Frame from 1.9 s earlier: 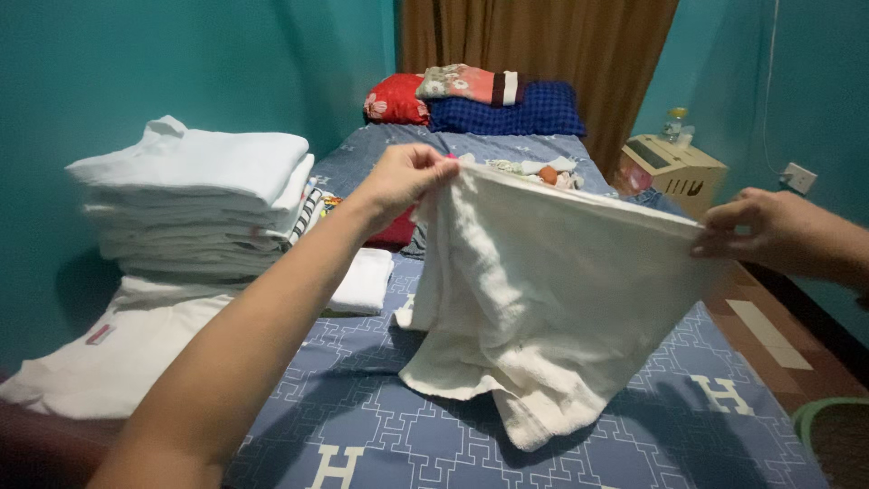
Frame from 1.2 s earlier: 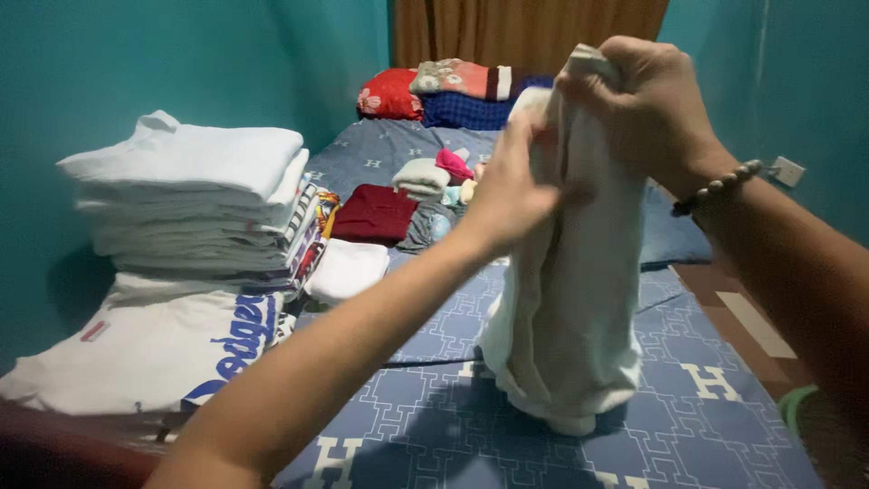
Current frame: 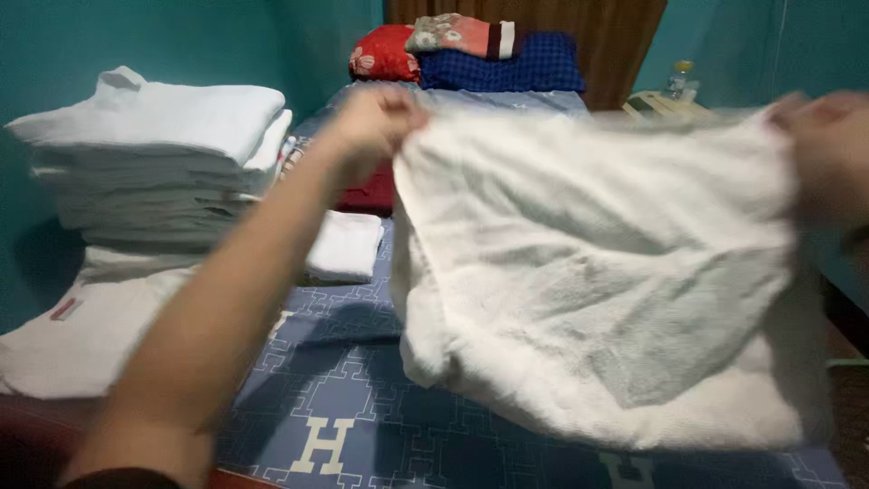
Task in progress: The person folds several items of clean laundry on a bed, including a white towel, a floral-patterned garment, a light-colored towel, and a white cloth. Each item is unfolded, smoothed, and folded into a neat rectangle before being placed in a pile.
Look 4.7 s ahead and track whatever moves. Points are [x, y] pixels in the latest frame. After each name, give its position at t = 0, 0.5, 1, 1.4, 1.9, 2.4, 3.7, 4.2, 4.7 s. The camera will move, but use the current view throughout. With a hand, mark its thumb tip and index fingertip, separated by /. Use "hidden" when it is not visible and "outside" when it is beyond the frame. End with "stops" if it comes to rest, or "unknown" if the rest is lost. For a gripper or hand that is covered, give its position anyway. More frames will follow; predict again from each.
white towel: [597, 278] [577, 346] [560, 333] [556, 337] [558, 340] [556, 345] [571, 353] [629, 265] [642, 262]
left hand: [429, 117]/[425, 118] [468, 364]/[433, 346] [442, 382]/[421, 365] [407, 340]/[428, 319] [413, 388]/[399, 347] [395, 368]/[398, 371] [443, 348]/[435, 334] [528, 311]/[536, 224] [559, 299]/[570, 202]
right hand: [742, 135]/[737, 146] [664, 372]/[674, 367] outside/[648, 401] [686, 470]/[660, 405] [711, 441]/[685, 404] [731, 449]/[706, 413] [676, 427]/[652, 379] [665, 167]/[653, 193] [705, 149]/[674, 129]

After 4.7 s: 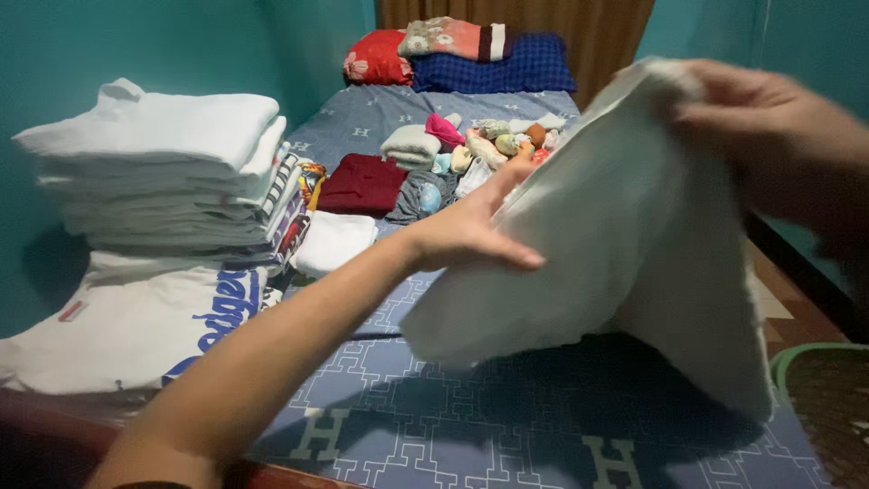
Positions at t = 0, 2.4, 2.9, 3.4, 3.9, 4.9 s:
white towel: [611, 238] [583, 89] [537, 308] [524, 283] [534, 277] [532, 288]
left hand: [531, 270]/[548, 181] [393, 50]/[405, 34] [415, 304]/[428, 298] [444, 263]/[449, 243] [444, 266]/[420, 238] [529, 271]/[525, 241]
right hand: [670, 130]/[645, 111] [746, 198]/[734, 187] [672, 313]/[658, 312] [599, 288]/[596, 248] [603, 270]/[606, 243] [535, 282]/[539, 258]

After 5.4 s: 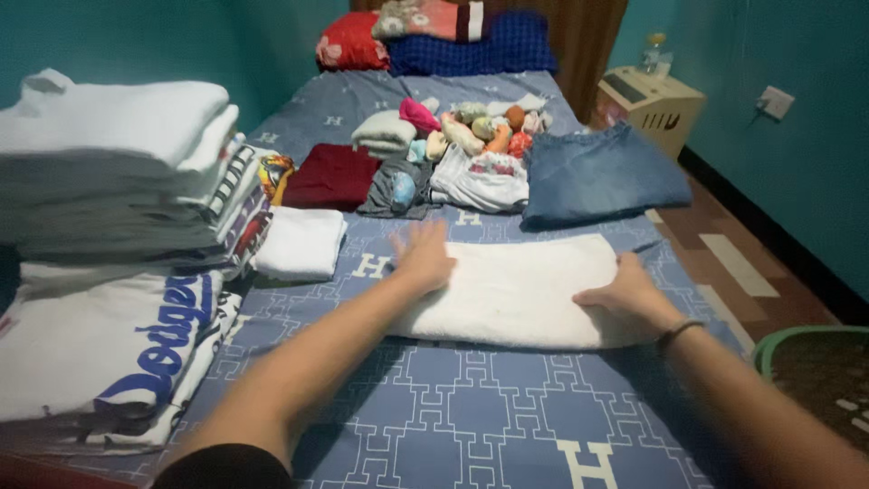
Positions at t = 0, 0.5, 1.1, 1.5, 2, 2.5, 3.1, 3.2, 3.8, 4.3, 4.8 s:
white towel: [519, 291] [602, 248] [522, 196] [529, 277] [508, 285] [512, 377] stops
left hand: [462, 263]/[442, 219] [546, 194]/[561, 163] [489, 113]/[501, 97] [472, 284]/[489, 261] [452, 280]/[460, 285] [436, 439]/[483, 434] [458, 434]/[483, 432] [461, 433]/[480, 432] [491, 447]/[487, 441] [431, 374]/[476, 370] [463, 277]/[449, 271]
right hand: [580, 295]/[608, 266] [669, 164]/[620, 52] [595, 162]/[577, 135] [583, 287]/[576, 274] [565, 292]/[555, 297] [517, 321]/[510, 318] [432, 343]/[447, 343] [445, 361]/[449, 349] [519, 383]/[486, 366] [598, 408]/[533, 395] [565, 471]/[524, 408]

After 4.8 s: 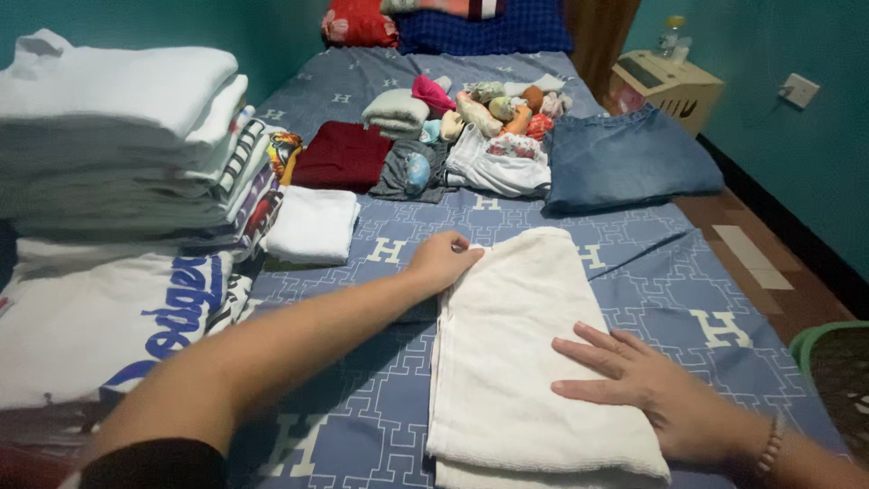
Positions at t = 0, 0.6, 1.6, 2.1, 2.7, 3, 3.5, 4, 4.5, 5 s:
white towel: [532, 353] [534, 343] [531, 281] [531, 276] [528, 277] [535, 284] [531, 277] [557, 328] [551, 285] [558, 294]
left hand: [478, 255]/[462, 248] [502, 304]/[529, 278] [485, 279]/[481, 252] [483, 262]/[452, 217] [473, 281]/[458, 238] [545, 294]/[543, 252] [490, 260]/[449, 229] [505, 285]/[463, 243] [491, 258]/[459, 245] [537, 251]/[535, 226]
right hand: [589, 453]/[546, 389] [604, 431]/[562, 385] [564, 255]/[565, 258] [580, 251]/[596, 210] [556, 231]/[564, 215] [532, 234]/[531, 199] [510, 249]/[514, 235] [555, 289]/[562, 280] [577, 259]/[587, 233] [577, 278]/[591, 240]

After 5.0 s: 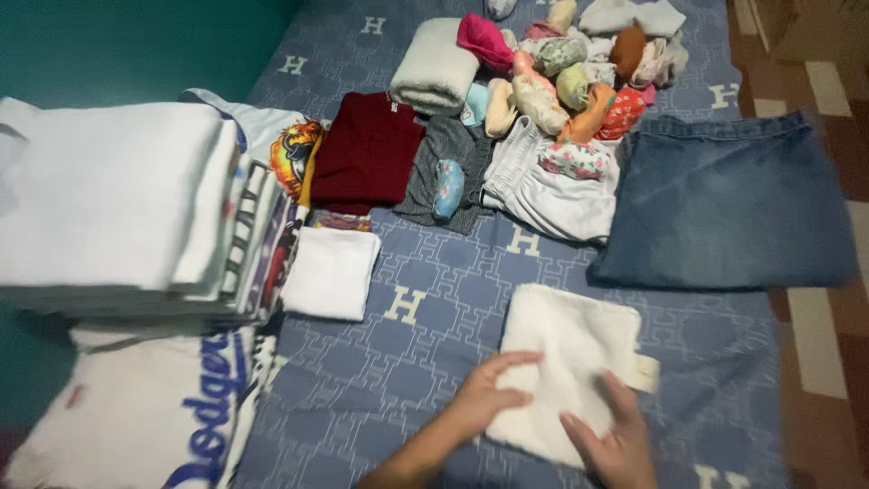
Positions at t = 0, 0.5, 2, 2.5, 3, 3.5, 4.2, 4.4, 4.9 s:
white towel: [563, 374] [574, 369] [461, 38] [443, 66] stops
rolled light blue floral garment: [448, 189] [448, 189] [448, 189] [448, 189] [450, 185] [489, 58] [513, 77] stops
left hand: [529, 400]/[540, 358] [535, 380]/[552, 338] [411, 24]/outside [415, 64]/[426, 37] [394, 149]/[388, 124] [347, 289]/[361, 219] [388, 286]/[356, 244] [499, 266]/[470, 211] outside
right hand: [568, 418]/[598, 375] [585, 387]/[587, 347] [474, 31]/[470, 1] [436, 44]/[429, 24] [438, 160]/[451, 121] [458, 97]/[479, 74] [442, 306]/[445, 293] [574, 284]/[578, 276] outside

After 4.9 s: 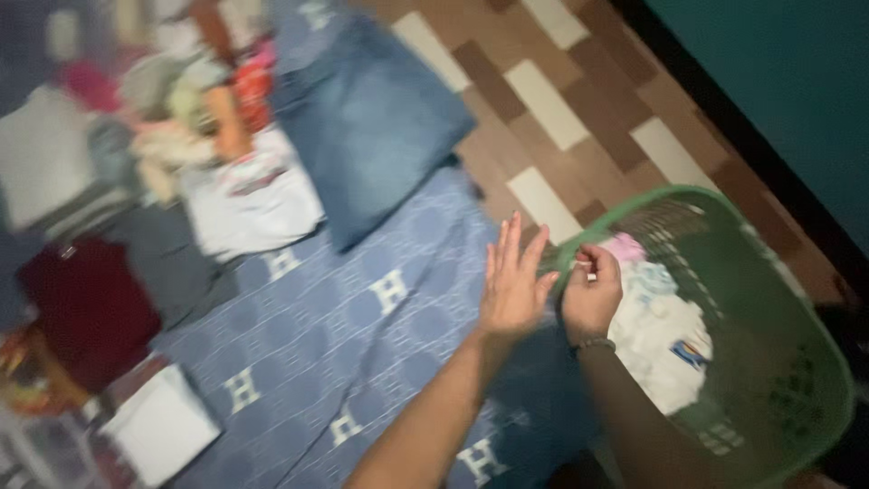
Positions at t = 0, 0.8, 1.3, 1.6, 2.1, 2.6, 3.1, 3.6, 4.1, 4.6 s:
pale floral underwear: hidden [630, 304] [564, 279] [420, 283] [311, 255] [313, 262] [240, 347] [277, 333] [251, 320] [318, 320]
left hand: [554, 277]/[542, 228] [640, 300]/[651, 268] [531, 250]/[548, 245] [353, 218]/[408, 228] [214, 280]/[205, 270] [245, 342]/[219, 301] [236, 363]/[261, 350] outside [219, 304]/[176, 274] [228, 331]/[227, 318]
right hand: [584, 266]/[584, 250] [647, 295]/[625, 289] [607, 267]/[596, 197] [451, 279]/[444, 267] [400, 175]/[391, 185] [398, 118]/[380, 131] [258, 294]/[267, 324] [429, 242]/[433, 242] [366, 397]/[389, 377] [390, 291]/[412, 301]

